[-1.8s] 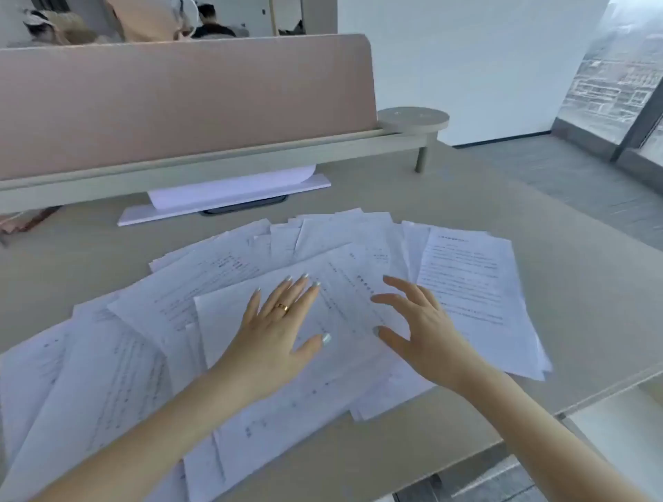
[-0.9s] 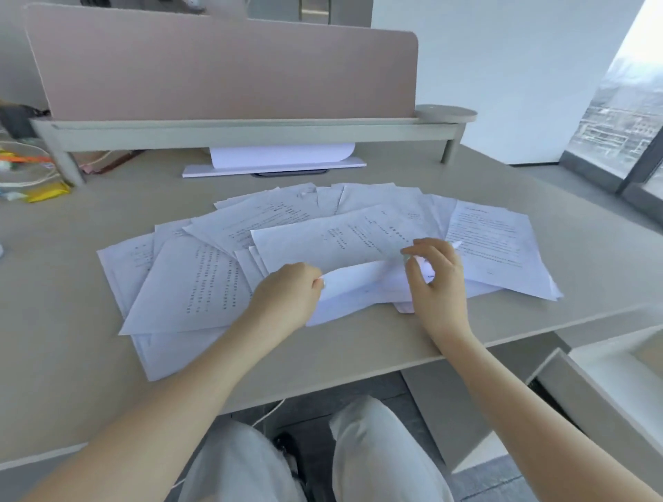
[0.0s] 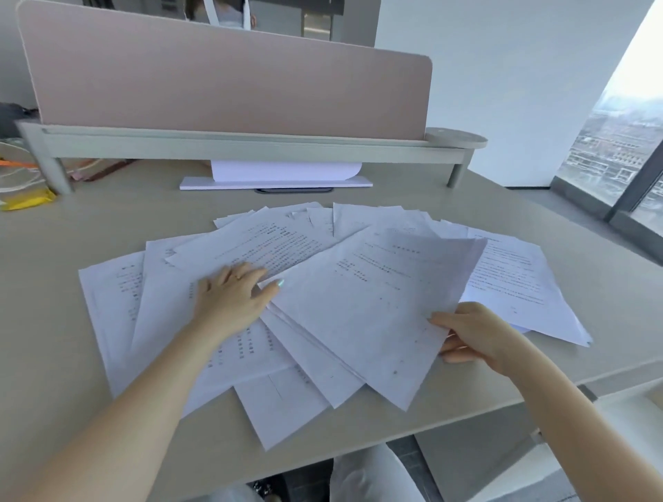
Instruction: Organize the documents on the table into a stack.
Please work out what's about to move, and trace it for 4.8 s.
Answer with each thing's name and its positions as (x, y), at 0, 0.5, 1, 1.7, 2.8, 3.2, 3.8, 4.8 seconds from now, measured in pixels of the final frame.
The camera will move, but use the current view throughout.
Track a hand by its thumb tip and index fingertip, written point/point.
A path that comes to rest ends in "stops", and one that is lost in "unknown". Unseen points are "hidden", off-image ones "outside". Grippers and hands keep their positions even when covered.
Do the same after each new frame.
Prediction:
bunch of printed forms: (373, 305) (370, 314) (328, 273) (304, 290) (293, 264) (302, 253) (263, 275) (185, 168)
left hand: (277, 281)/(269, 270) (279, 274)/(285, 299) (258, 258)/(248, 251) (281, 285)/(266, 259) (180, 275)/(186, 262) (114, 254)/(114, 240) (155, 251)/(167, 248) (117, 222)/(111, 202)
right hand: (432, 320)/(423, 330) (446, 299)/(446, 305) (359, 225)/(349, 224) (323, 243)/(342, 233) (353, 241)/(346, 241) (362, 245)/(353, 243) (325, 257)/(309, 255) (319, 212)/(303, 214)

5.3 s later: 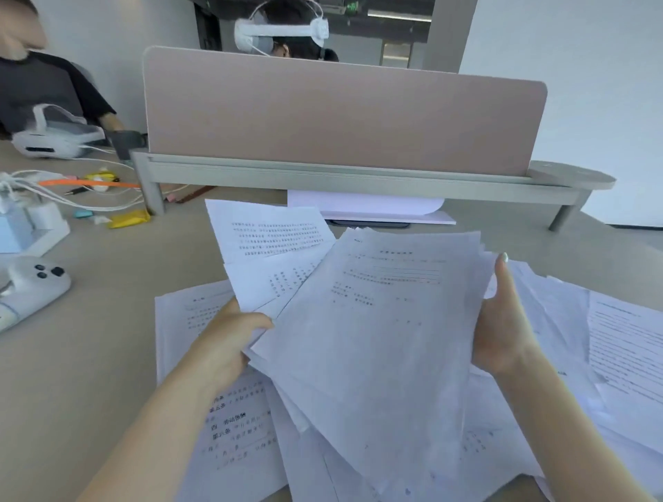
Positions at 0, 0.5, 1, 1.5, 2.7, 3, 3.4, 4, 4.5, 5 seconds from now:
bunch of printed forms: (373, 342) (380, 358) (384, 389) (358, 379) (294, 367) (293, 370) (206, 285) (324, 235) (327, 234) (333, 243)
left hand: (274, 325)/(285, 295) (236, 299)/(249, 295) (268, 270)/(296, 288) (260, 288)/(249, 272) (210, 277)/(210, 286) (220, 308)/(226, 304) (123, 221)/(127, 199) (256, 199)/(249, 185) (217, 168)/(233, 159) (256, 240)/(258, 225)
right hand: (496, 254)/(425, 263) (438, 313)/(427, 303) (422, 315)/(412, 307) (393, 333)/(384, 328) (343, 312)/(342, 313) (339, 308)/(343, 320) (317, 274)/(315, 282) (398, 229)/(389, 213) (419, 192)/(417, 186) (402, 244)/(398, 233)

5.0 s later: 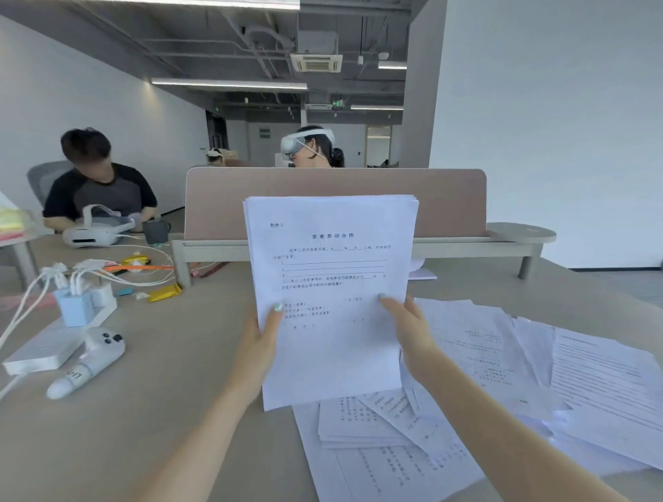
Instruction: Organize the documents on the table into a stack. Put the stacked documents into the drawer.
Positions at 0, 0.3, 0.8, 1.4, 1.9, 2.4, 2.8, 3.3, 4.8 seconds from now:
bunch of printed forms: (331, 298) (323, 291) (259, 387) (239, 392) stops
bunch of printed forms: (477, 352) (477, 352) (477, 352) (477, 352) (454, 361) (424, 375) (449, 384) (478, 407) (473, 394)
left hand: (279, 299)/(278, 289) (270, 303)/(279, 301) (205, 381)/(203, 380) (385, 352)/(370, 343) (419, 352)/(414, 342) (400, 368)/(368, 333) (406, 386)/(385, 355) (422, 397)/(408, 359) (403, 357)/(384, 327)
right hand: (381, 295)/(378, 287) (374, 306)/(371, 306) (327, 384)/(315, 379) (425, 343)/(432, 328) (456, 352)/(463, 337) (506, 355)/(534, 343) (530, 340)/(532, 343) (523, 348)/(511, 350) (484, 358)/(474, 347)

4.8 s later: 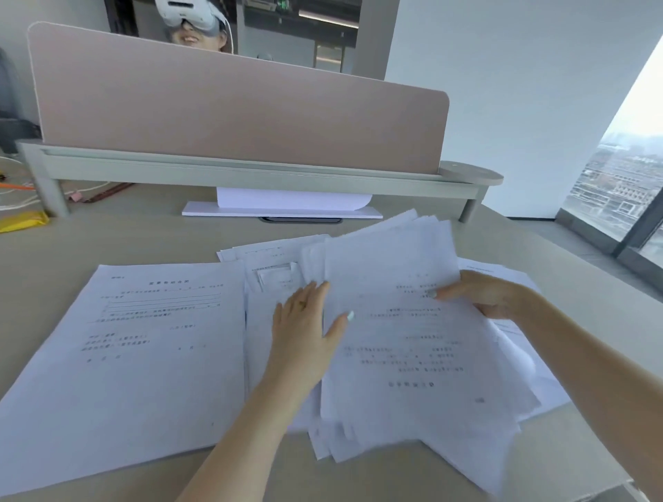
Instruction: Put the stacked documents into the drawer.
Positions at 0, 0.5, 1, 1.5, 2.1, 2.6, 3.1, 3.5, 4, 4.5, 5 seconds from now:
bunch of printed forms: (409, 336) (407, 302) (395, 354) (405, 372) (385, 378) (371, 387) (363, 368) (438, 176) (397, 224) (386, 252) (205, 305)
left hand: (346, 308)/(325, 272) (266, 281)/(218, 286) (276, 292)/(288, 293) (277, 326)/(290, 320) (269, 311)/(281, 301) (263, 272)/(287, 290) (270, 261)/(254, 260) (345, 135)/(340, 136) (317, 182)/(310, 159) (315, 273)/(314, 252) (103, 275)/(110, 294)
right hand: (430, 305)/(419, 292) (458, 294)/(452, 291) (441, 324)/(426, 313) (460, 328)/(447, 320) (434, 324)/(419, 310) (406, 320)/(392, 312) (409, 323)/(393, 313) (493, 137)/(488, 131) (437, 204)/(428, 199) (403, 287)/(394, 273) (262, 302)/(267, 265)

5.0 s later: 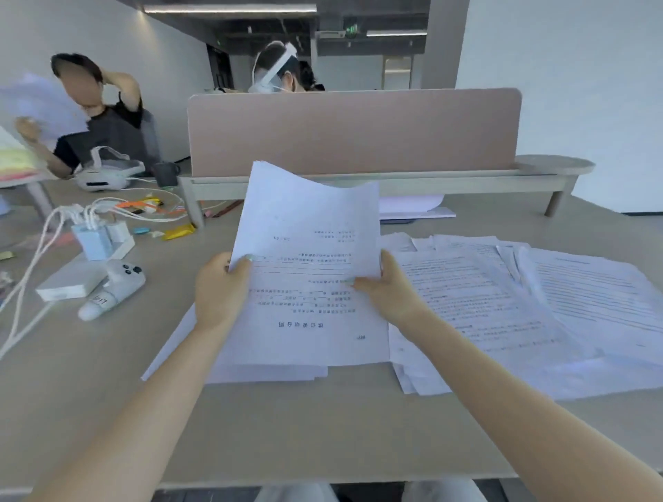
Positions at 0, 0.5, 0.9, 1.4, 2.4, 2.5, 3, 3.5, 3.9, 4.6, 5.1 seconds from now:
bunch of printed forms: (311, 274) (263, 315) (253, 307) stops
bunch of densely printed pages: (471, 305) (471, 305) (471, 305) (468, 289) (438, 288) (434, 290) (422, 270) (384, 255) (391, 256) (420, 298) (435, 314)
left hand: (245, 256)/(248, 270) (218, 307)/(213, 318) (346, 274)/(324, 255) (373, 252)/(372, 258) (389, 274)/(394, 278) (393, 286)/(386, 285) (368, 287)/(374, 280) (328, 287)/(329, 274) (336, 282)/(339, 273) (355, 285)/(348, 264) (368, 303)/(373, 280)
right hand: (349, 277)/(352, 250) (319, 306)/(312, 292) (365, 283)/(362, 268) (456, 296)/(449, 286) (422, 299)/(417, 286) (415, 301)/(410, 286) (469, 269)/(468, 261) (523, 294)/(527, 282) (501, 246)/(472, 265) (480, 290)/(453, 286) (471, 284)/(457, 289)

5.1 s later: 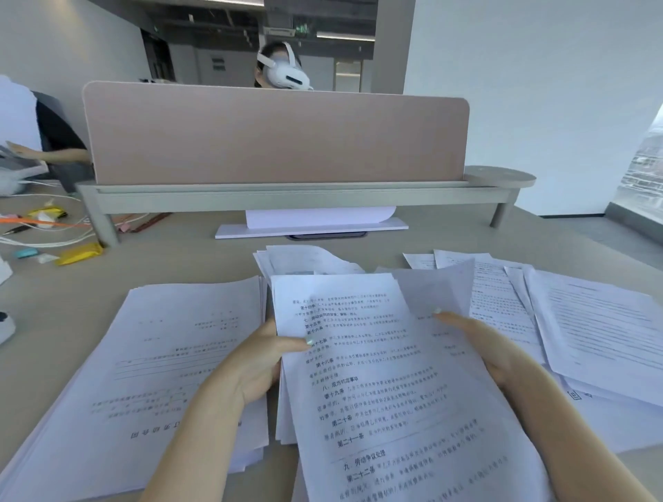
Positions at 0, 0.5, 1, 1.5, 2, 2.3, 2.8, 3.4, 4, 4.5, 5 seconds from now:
bunch of densely printed pages: (394, 388) (397, 387) (404, 287) (400, 263) (408, 198) (398, 240) (285, 253) (218, 362) (337, 368) stops
small bunch of printed sheets: (497, 300) (497, 300) (497, 300) (497, 300) (497, 300) (497, 300) (497, 300) (497, 300) (491, 308) (547, 296) (516, 293)
single printed sheet: hidden hidden hidden hidden (458, 369) (458, 369) (458, 369) (458, 369) (458, 369) (502, 327) (479, 323)
left hand: (315, 347)/(320, 318) (325, 350)/(331, 329) (353, 225)/(361, 210) (348, 214)/(334, 193) (348, 142)/(348, 147) (353, 277)/(344, 267) (219, 256)/(223, 261) (151, 361)/(146, 337) (282, 372)/(273, 346) (453, 303)/(426, 282) (447, 282)/(459, 288)
right hand: (429, 315)/(414, 320) (436, 319)/(418, 324) (455, 252)/(451, 237) (446, 225)/(437, 222) (467, 161)/(456, 167) (428, 270)/(420, 273) (333, 280)/(332, 265) (328, 326)/(349, 288) (495, 362)/(498, 346) (598, 345)/(630, 344) (582, 282)/(575, 297)

